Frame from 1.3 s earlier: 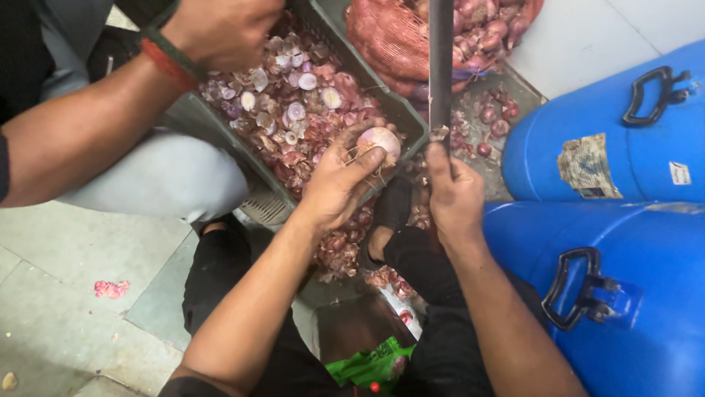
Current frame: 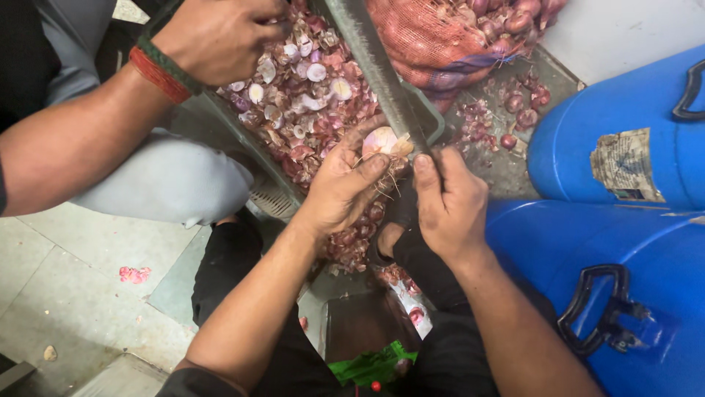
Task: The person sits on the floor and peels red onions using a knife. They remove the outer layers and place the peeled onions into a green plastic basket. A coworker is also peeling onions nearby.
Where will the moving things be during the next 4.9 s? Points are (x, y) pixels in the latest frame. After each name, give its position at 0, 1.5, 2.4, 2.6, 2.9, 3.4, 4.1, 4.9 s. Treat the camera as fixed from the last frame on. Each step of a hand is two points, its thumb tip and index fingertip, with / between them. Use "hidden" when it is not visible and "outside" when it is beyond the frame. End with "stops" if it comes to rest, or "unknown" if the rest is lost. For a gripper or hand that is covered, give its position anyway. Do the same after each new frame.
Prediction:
long knife with wooden handle: (388, 88) (358, 74) (411, 93) (442, 92) (448, 83) (366, 96) (336, 120) (369, 109)
pale purple peeled onion: (383, 147) (392, 140) (358, 120) (369, 141) (381, 153) (357, 158) (338, 160) (347, 139)
left hand: (381, 159)/(388, 117) (399, 140)/(391, 115) (355, 141)/(344, 92) (384, 161)/(358, 99) (393, 157)/(380, 130) (341, 125)/(375, 135) (315, 122)/(346, 127) (327, 123)/(347, 116)
right hand: (420, 157)/(423, 168) (392, 158)/(401, 168) (422, 144)/(406, 161) (413, 151)/(415, 144) (454, 128)/(438, 143) (402, 151)/(397, 174) (384, 170)/(393, 186) (389, 162)/(410, 167)

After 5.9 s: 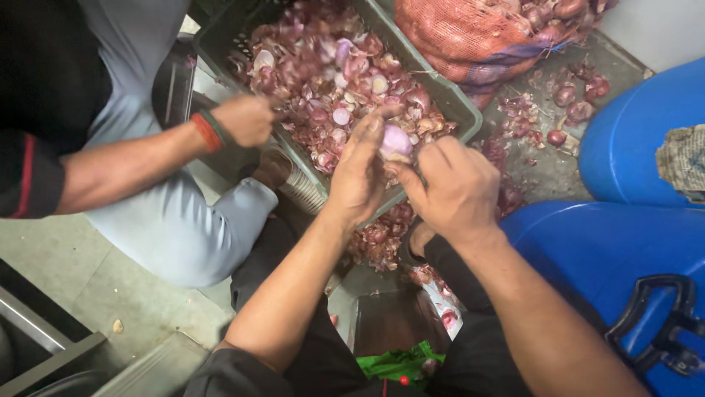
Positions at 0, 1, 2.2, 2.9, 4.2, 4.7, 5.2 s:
long knife with wooden handle: hidden (561, 49) (608, 75) (607, 59) hidden hidden hidden
left hand: (375, 122)/(396, 107) (406, 143)/(407, 142) (402, 255)/(402, 226) (404, 267)/(399, 241) (404, 275)/(408, 251) (403, 294)/(408, 273) (404, 284)/(411, 255)
right hand: (388, 169)/(422, 168) (489, 112)/(520, 94) (535, 105)/(561, 98) (561, 92)/(575, 81) outside unknown

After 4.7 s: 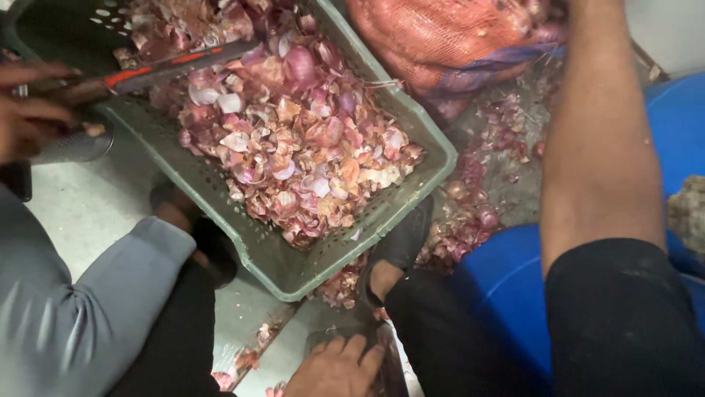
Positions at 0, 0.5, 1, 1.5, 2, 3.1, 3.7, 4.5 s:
long knife with wooden handle: hidden hidden (633, 206) (501, 252) (420, 285) (380, 301) (360, 281) (355, 251)
large unpeeled red onion: hidden hidden (523, 194) (349, 292) (356, 287) (355, 305) (333, 286) (366, 285)
left hand: (368, 383)/(373, 347) (368, 387)/(376, 345) (357, 289)/(344, 246) (335, 315)/(345, 251) (352, 292)/(358, 245) (339, 320)/(362, 263) (317, 296)/(332, 250) (376, 296)/(380, 259)

